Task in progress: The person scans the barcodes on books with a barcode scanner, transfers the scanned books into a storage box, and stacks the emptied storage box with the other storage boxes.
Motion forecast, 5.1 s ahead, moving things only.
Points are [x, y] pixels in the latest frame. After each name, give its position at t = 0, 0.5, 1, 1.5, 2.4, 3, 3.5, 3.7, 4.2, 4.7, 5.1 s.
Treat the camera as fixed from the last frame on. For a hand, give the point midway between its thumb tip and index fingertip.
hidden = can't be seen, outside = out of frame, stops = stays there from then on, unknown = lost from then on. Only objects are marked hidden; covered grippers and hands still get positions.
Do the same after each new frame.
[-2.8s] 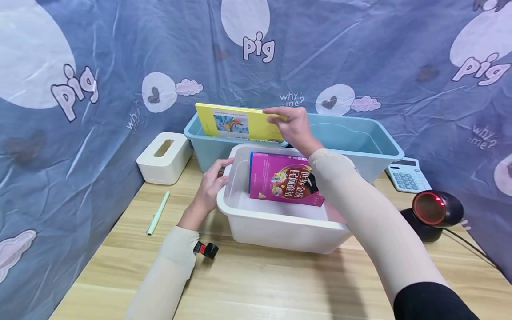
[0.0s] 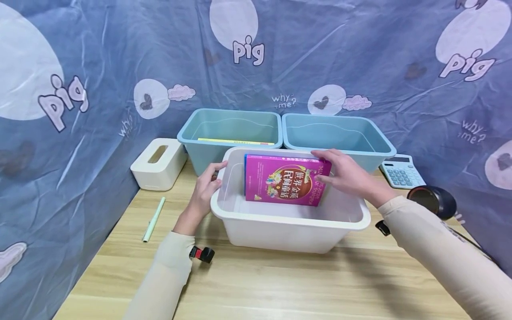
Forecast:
pink book: [287, 180] [288, 184] [288, 187] [289, 183] [324, 146] [416, 171] [423, 215] [426, 230] [405, 242] [403, 242] [398, 239]
right hand: [322, 165] [320, 169] [318, 174] [324, 166] [376, 133] [496, 159] unknown

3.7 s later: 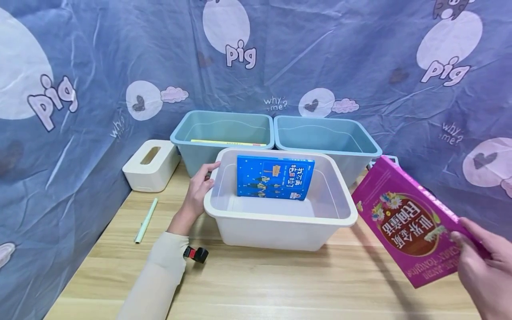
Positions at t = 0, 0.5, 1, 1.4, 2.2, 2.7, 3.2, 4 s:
pink book: [410, 223] [391, 235] [389, 235] [385, 233] [384, 230] [397, 172] [334, 113] [238, 98]
right hand: [469, 222] [439, 236] [429, 240] [420, 238] [422, 220] [445, 160] [376, 82] [262, 80]

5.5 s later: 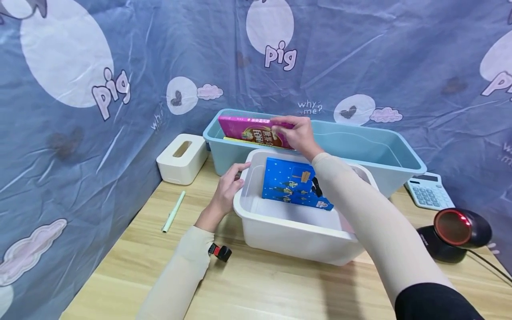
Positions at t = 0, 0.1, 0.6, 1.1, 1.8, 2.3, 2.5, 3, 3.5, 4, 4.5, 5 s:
blue book: [298, 184] [298, 184] [298, 184] [298, 184] [298, 184] [298, 184] [305, 183] [301, 195] [303, 192] [310, 189] [344, 156] [429, 156]
right hand: [276, 123] [275, 128] [277, 139] [276, 141] [305, 116] [339, 163] [339, 170] [331, 188] [328, 185] [335, 172] [387, 141] [497, 137]

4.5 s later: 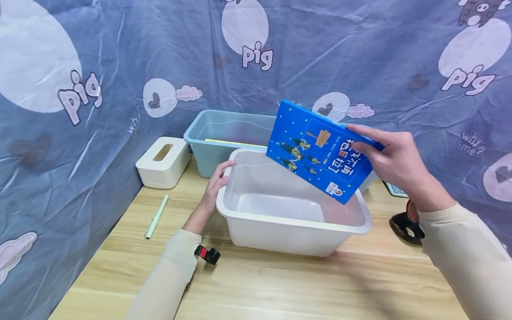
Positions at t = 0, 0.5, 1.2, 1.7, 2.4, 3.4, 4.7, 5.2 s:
blue book: [320, 151] [395, 148] [431, 205] [411, 232] [402, 239] [412, 211] [249, 115] [232, 132]
right hand: [358, 136] [449, 128] [483, 197] [458, 230] [444, 240] [462, 210] [270, 103] [255, 125]

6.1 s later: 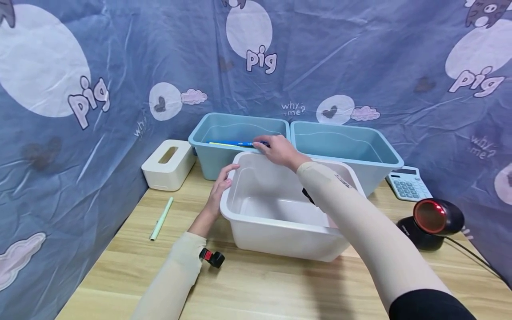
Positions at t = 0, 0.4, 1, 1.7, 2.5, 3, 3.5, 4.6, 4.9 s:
white plastic storage box: [292, 210] [292, 210] [292, 210] [292, 210] [295, 209] [296, 210] [299, 202] [340, 138] [350, 119]
left hand: [238, 173] [237, 173] [237, 173] [238, 173] [238, 176] [237, 178] [230, 167] [264, 89] [278, 75]
right hand: [258, 143] [271, 140] [354, 155] [369, 190] [366, 192] [367, 190] [379, 182] [444, 105] [447, 84]

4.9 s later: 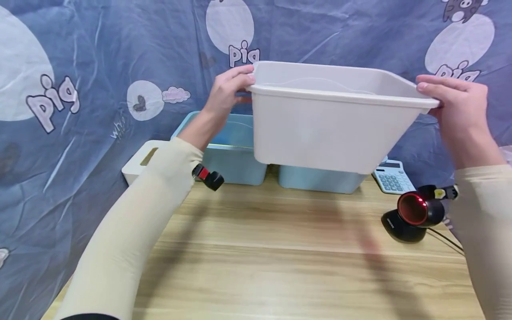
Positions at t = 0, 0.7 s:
white plastic storage box: [334, 116] [341, 100]
left hand: [259, 71] [282, 73]
right hand: [427, 79] [418, 69]

